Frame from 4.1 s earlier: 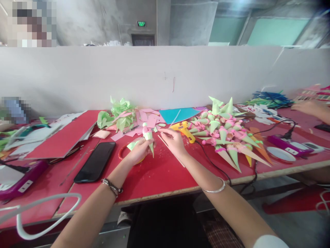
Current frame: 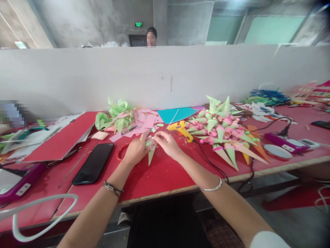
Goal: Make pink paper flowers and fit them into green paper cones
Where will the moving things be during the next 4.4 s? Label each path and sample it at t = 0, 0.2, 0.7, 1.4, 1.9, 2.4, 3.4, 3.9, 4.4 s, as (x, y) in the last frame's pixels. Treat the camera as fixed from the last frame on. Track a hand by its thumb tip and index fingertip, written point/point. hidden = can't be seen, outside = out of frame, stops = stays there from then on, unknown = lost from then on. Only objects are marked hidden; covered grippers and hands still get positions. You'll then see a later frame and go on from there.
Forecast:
green paper cone with pink flower: (151, 154) (151, 154) (151, 154) (151, 154) (151, 154) (151, 154) (151, 147) (156, 148) (153, 143)
small stack of green paper petals: (148, 143) (147, 143) (148, 144) (149, 145) (142, 140) (141, 141) (134, 143) stops
left hand: (151, 146)/(149, 132) (149, 145)/(147, 131) (151, 145)/(148, 132) (150, 147)/(150, 133) (144, 141)/(139, 129) (144, 140)/(140, 131) (155, 147)/(151, 143) (156, 143)/(150, 140) (153, 139)/(155, 137)
right hand: (154, 137)/(154, 139) (155, 136)/(155, 136) (152, 142)/(150, 141) (153, 146)/(149, 145) (156, 136)/(156, 138) (157, 134)/(158, 138) (158, 135)/(159, 136) (157, 136)/(156, 136) (158, 134)/(157, 133)

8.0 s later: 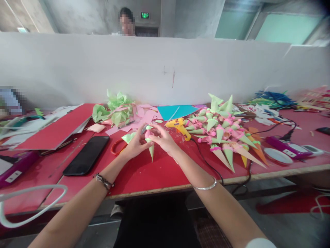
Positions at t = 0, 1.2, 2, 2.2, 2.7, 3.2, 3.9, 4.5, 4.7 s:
green paper cone with pink flower: (151, 143) (152, 141) (147, 149) (148, 153) stops
small stack of green paper petals: (128, 138) (128, 138) (136, 134) (138, 132) (142, 135) (144, 139) stops
left hand: (153, 143)/(148, 123) (149, 139)/(146, 124) (138, 136)/(134, 129) (139, 136)/(138, 128) (144, 140)/(144, 128) (145, 140)/(146, 130) (145, 139)/(150, 133) (145, 139)/(148, 130) (145, 138)/(148, 129)
right hand: (149, 136)/(148, 125) (151, 133)/(152, 125) (150, 136)/(150, 136) (152, 134)/(153, 131) (150, 134)/(145, 133) (147, 139)/(145, 137) stops

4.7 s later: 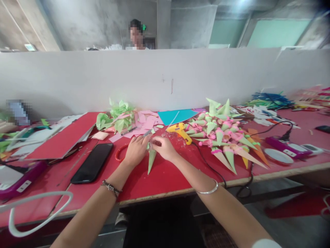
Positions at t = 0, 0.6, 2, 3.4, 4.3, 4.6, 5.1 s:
green paper cone with pink flower: (152, 158) (152, 158) (152, 158) (153, 155) (150, 145) stops
small stack of green paper petals: (148, 146) (149, 148) (130, 146) stops
left hand: (148, 144)/(151, 135) (149, 145)/(151, 136) (150, 145)/(151, 135) (156, 157)/(155, 146) (153, 144)/(152, 141) (155, 146)/(153, 141) (155, 146)/(153, 141)
right hand: (151, 145)/(149, 145) (150, 144)/(148, 145) (152, 140)/(154, 141) (155, 136)/(156, 137) (154, 138)/(152, 137) (152, 141)/(150, 141) (152, 141)/(152, 140)

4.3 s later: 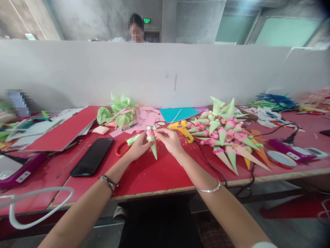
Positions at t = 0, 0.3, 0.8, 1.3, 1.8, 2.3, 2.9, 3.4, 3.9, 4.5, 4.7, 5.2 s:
green paper cone with pink flower: (152, 141) (152, 142) (152, 142) (153, 142) (153, 142) (154, 142) (157, 148) (156, 151) stops
small stack of green paper petals: (132, 141) (132, 141) (132, 141) (132, 141) (132, 141) (132, 141) (140, 138) (142, 139) (148, 143) (149, 146) (148, 143) (144, 142)
left hand: (155, 140)/(154, 137) (156, 142)/(154, 137) (157, 143)/(154, 137) (157, 143)/(156, 134) (156, 144)/(156, 134) (157, 145)/(156, 132) (144, 140)/(139, 134) (150, 142)/(143, 135) (152, 144)/(148, 134) (153, 146)/(150, 130) (154, 143)/(148, 128) (152, 141)/(147, 133)
right hand: (156, 134)/(154, 133) (153, 138)/(151, 137) (154, 137)/(153, 136) (154, 136)/(155, 135) (153, 136)/(155, 135) (152, 140)/(152, 131) (152, 143)/(156, 141) (152, 140)/(148, 138) (150, 143)/(147, 139) (150, 143)/(148, 143) (152, 138)/(152, 139) (157, 133)/(155, 131)

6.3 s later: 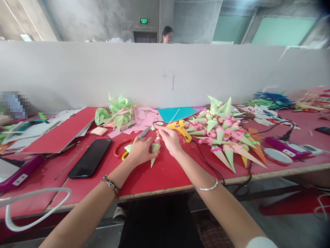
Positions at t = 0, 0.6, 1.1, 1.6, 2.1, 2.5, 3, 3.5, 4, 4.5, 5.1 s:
green paper cone with pink flower: (155, 149) (148, 139) (148, 139) (148, 140) (150, 140) (152, 147) (155, 151) stops
small stack of green paper petals: (128, 147) (128, 147) (128, 147) (128, 147) (128, 147) (128, 147) (141, 140) (143, 139) (145, 138) (146, 140) (146, 142)
left hand: (158, 151)/(154, 144) (153, 141)/(148, 136) (154, 141)/(147, 136) (154, 141)/(148, 137) (154, 142)/(150, 136) (133, 136)/(142, 127) (142, 139)/(140, 129) (146, 143)/(145, 128) (147, 141)/(149, 130) (147, 143)/(146, 124) (147, 145)/(148, 126)
right hand: (159, 130)/(155, 128) (159, 129)/(157, 129) (153, 135)/(151, 134) (153, 135)/(152, 133) (152, 134)/(151, 129) (151, 139)/(153, 138) (155, 137)/(155, 138) (152, 139)/(147, 138) (151, 139)/(149, 137) (152, 140)/(147, 137) (150, 142)/(148, 141)

